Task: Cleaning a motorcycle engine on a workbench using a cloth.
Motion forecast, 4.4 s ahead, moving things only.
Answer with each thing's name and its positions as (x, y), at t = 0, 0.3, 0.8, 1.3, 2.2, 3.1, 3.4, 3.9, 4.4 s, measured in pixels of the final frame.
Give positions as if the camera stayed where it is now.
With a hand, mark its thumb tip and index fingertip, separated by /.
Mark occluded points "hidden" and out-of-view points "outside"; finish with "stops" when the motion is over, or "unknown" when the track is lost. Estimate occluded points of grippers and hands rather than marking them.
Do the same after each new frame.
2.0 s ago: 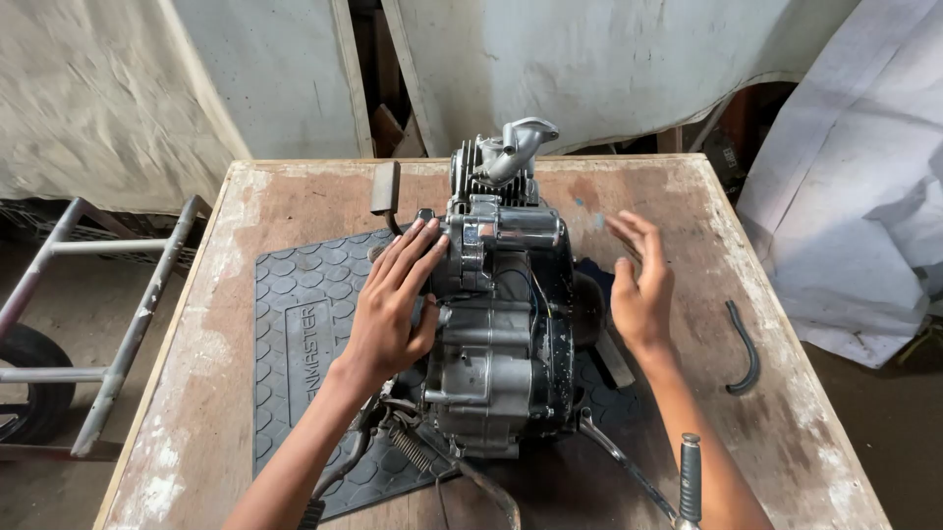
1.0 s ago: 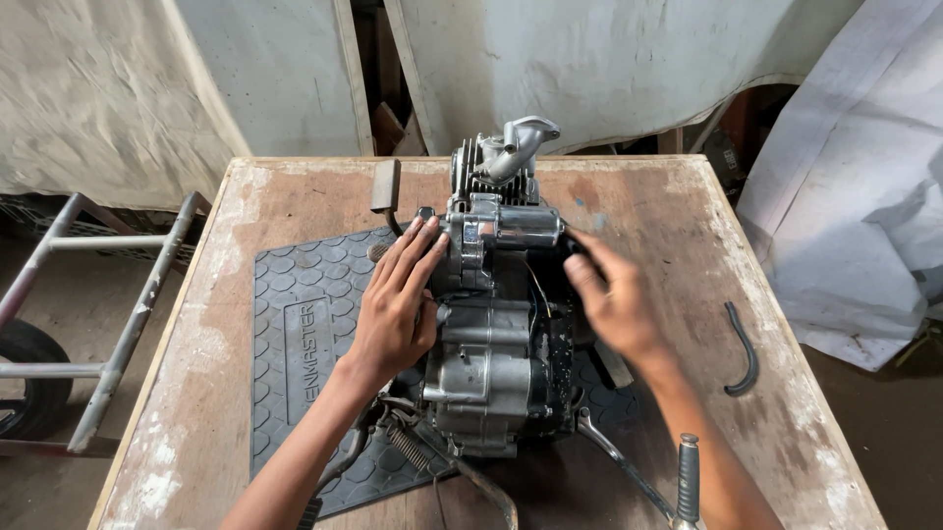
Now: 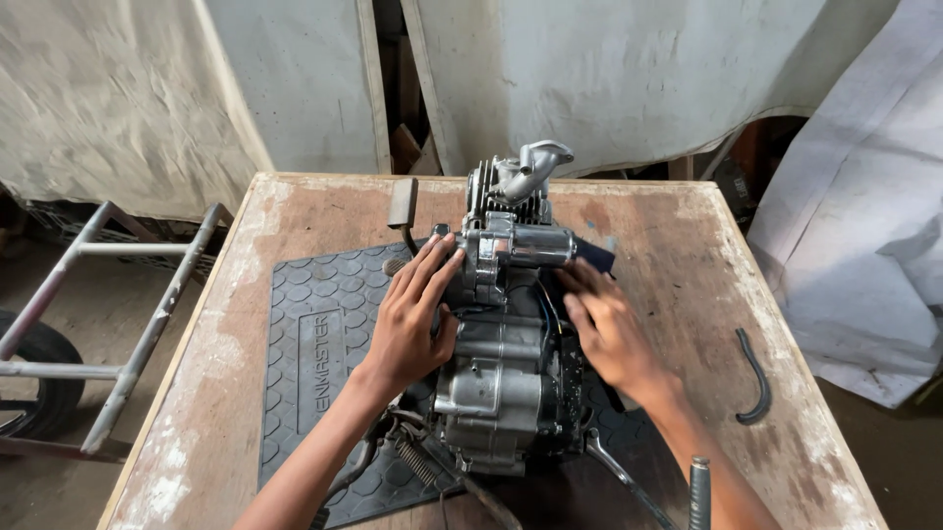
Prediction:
dark blue cloth: (586, 262) (583, 250) (578, 244) (580, 258) (570, 274) (568, 278) (574, 290) (558, 287) (564, 297)
left hand: (440, 305)/(464, 250) (441, 304)/(464, 247) (464, 314)/(470, 286) (469, 313)/(465, 303) (462, 331)/(456, 327) (427, 319)/(433, 278) (450, 268)/(440, 269) (501, 253)/(475, 253) (477, 230)/(462, 236)
right hand: (564, 299)/(555, 283) (569, 287)/(558, 276) (560, 295)/(550, 254) (554, 289)/(542, 282) (558, 307)/(546, 305) (567, 302)/(550, 285) (579, 306)/(572, 303) (568, 314)/(555, 302) (566, 328)/(546, 305)

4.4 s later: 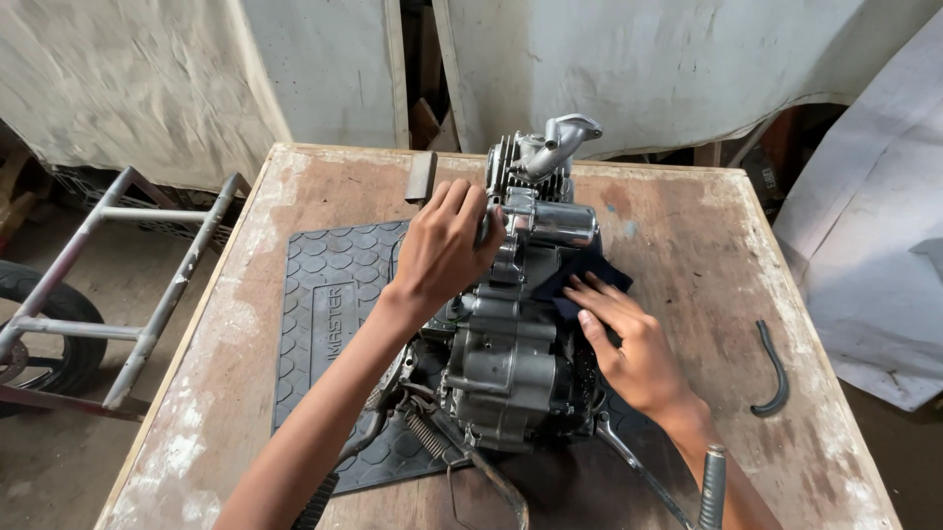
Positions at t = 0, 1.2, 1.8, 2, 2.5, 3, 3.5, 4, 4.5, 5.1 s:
dark blue cloth: (581, 281) (570, 281) (567, 276) (563, 272) (554, 288) (554, 303) (559, 307) (567, 302) (557, 305) (556, 308)
left hand: (495, 209)/(480, 214) (483, 224)/(486, 212) (491, 241)/(480, 213) stops
right hand: (581, 312)/(562, 288) (555, 326)/(555, 291) (554, 346)/(553, 291) (539, 335)/(545, 286) (547, 361)/(542, 306) (566, 340)/(555, 318) (573, 320)/(566, 320) (572, 323)/(571, 310) stops

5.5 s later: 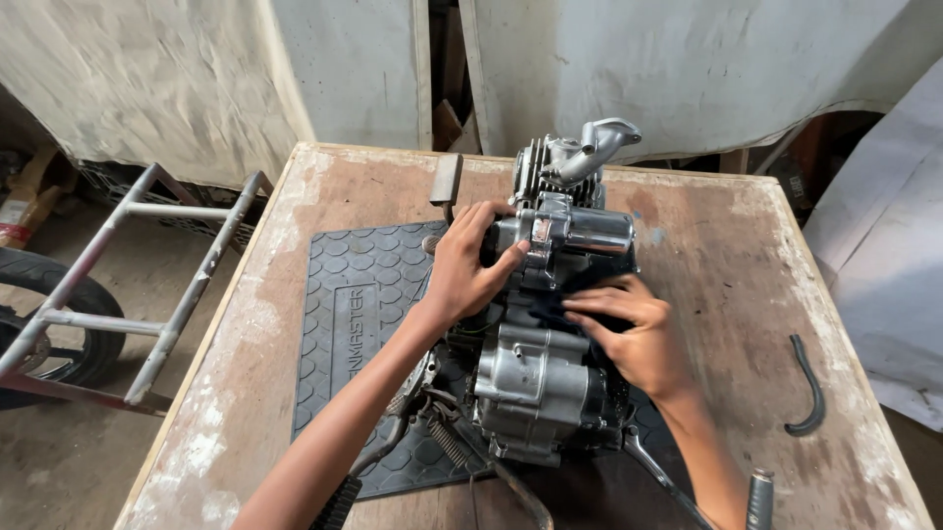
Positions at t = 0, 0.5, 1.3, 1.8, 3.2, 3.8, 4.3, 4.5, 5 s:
dark blue cloth: (578, 291) (598, 312) (584, 303) (622, 288) (582, 206) (594, 202) (586, 208) (582, 210) (571, 219)
left hand: (523, 246)/(513, 217) (523, 246)/(512, 217) (523, 247)/(513, 217) (524, 247)/(512, 216) (506, 231)/(500, 219) (491, 226)/(497, 212) stops
right hand: (572, 318)/(565, 310) (603, 325)/(599, 314) (567, 371)/(569, 308) (634, 283)/(638, 323) (504, 153)/(516, 167) (499, 199)/(508, 192) (497, 209)/(512, 191) (514, 206)/(532, 214) (551, 257)/(549, 210)

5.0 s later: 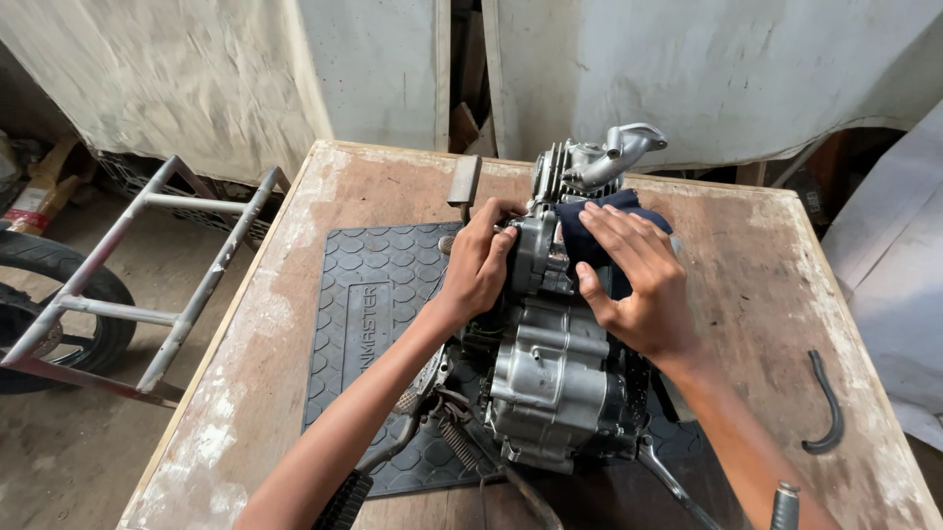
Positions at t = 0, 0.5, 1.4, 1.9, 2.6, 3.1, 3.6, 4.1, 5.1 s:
dark blue cloth: (597, 224) (578, 243) (584, 260) (597, 292) (585, 317) (593, 326) (587, 334) (573, 329) (562, 328)
left hand: (510, 228)/(526, 213) (517, 231)/(526, 209) (607, 335)/(593, 278) (629, 382)/(624, 309) (608, 429)/(605, 334) (606, 402)/(613, 358) (600, 377)/(601, 369) (580, 363)/(579, 356) (567, 358)/(573, 352)
right hand: (575, 261)/(574, 214) (574, 271)/(555, 264) (712, 249)/(669, 262) (717, 247)/(673, 261) (711, 245)/(669, 261) (700, 243)/(659, 259) (700, 244)/(657, 257) (697, 239)/(656, 253) (692, 239)/(654, 252)

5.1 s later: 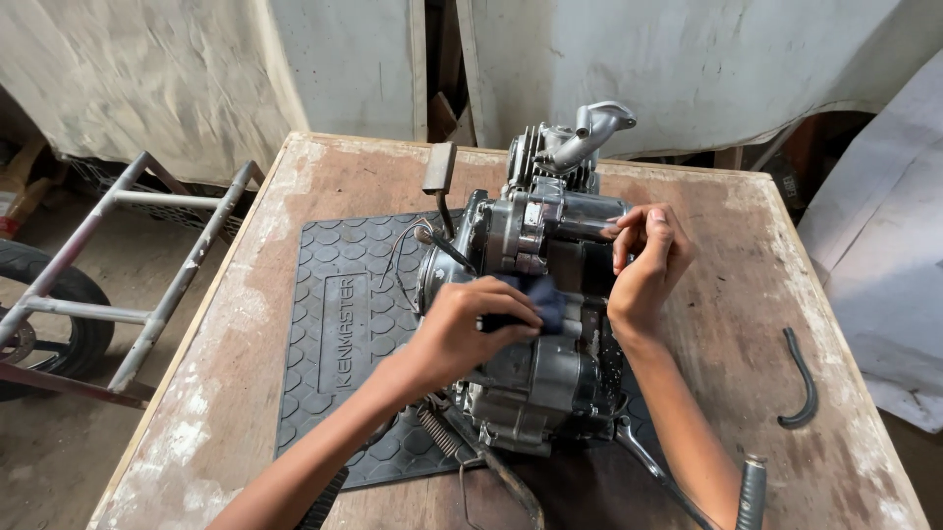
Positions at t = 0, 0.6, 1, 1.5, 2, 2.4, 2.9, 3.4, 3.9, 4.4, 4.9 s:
dark blue cloth: (528, 303) (540, 301) (537, 295) (527, 279) (527, 281) (543, 280) (532, 280) (544, 287) (540, 296) (547, 297) (537, 287)
left hand: (534, 333)/(539, 327) (537, 329)/(540, 324) (535, 318)/(542, 299) (543, 340)/(535, 296) (548, 340)/(528, 309) (558, 352)/(551, 304) (554, 355)/(544, 303) (553, 337)/(550, 302) (546, 337)/(546, 304) (551, 333)/(557, 304) (547, 321)/(540, 312)
right hand: (654, 211)/(619, 226) (664, 208)/(624, 225) (664, 208)/(624, 225) (621, 219)/(591, 215) (606, 227)/(573, 232) (600, 225)/(571, 233) (595, 226)/(569, 236) (591, 221)/(567, 231) stops

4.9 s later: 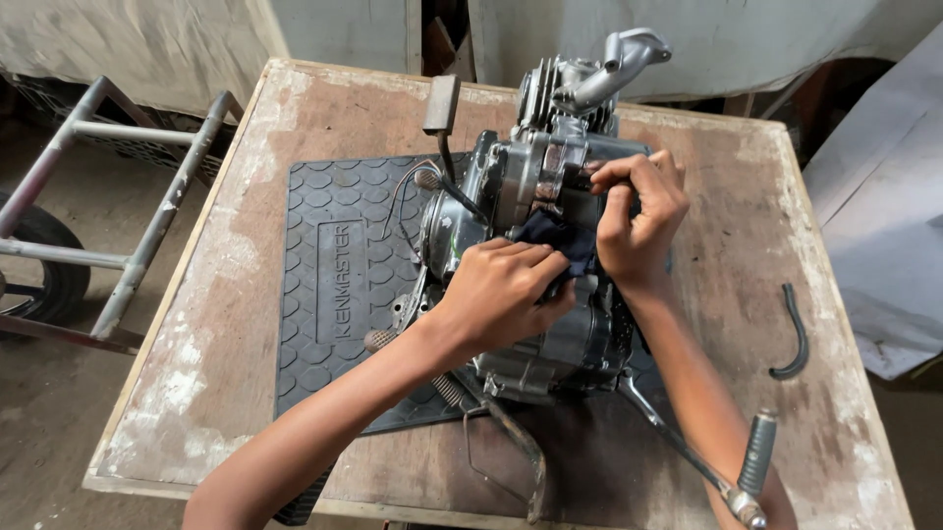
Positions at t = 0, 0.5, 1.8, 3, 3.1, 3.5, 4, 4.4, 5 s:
left hand: (566, 281)/(558, 272) (561, 285)/(563, 263) (569, 288)/(572, 261) (473, 224)/(512, 187) (477, 226)/(507, 184) (479, 232)/(500, 182) (487, 239)/(497, 216) (483, 247)/(493, 225) (489, 241)/(494, 228)
right hand: (618, 173)/(589, 184) (620, 177)/(589, 190) (604, 201)/(572, 196) (519, 303)/(510, 258) (530, 302)/(514, 255) (522, 306)/(513, 259) (544, 317)/(528, 253) (566, 312)/(542, 265) (559, 321)/(537, 267)

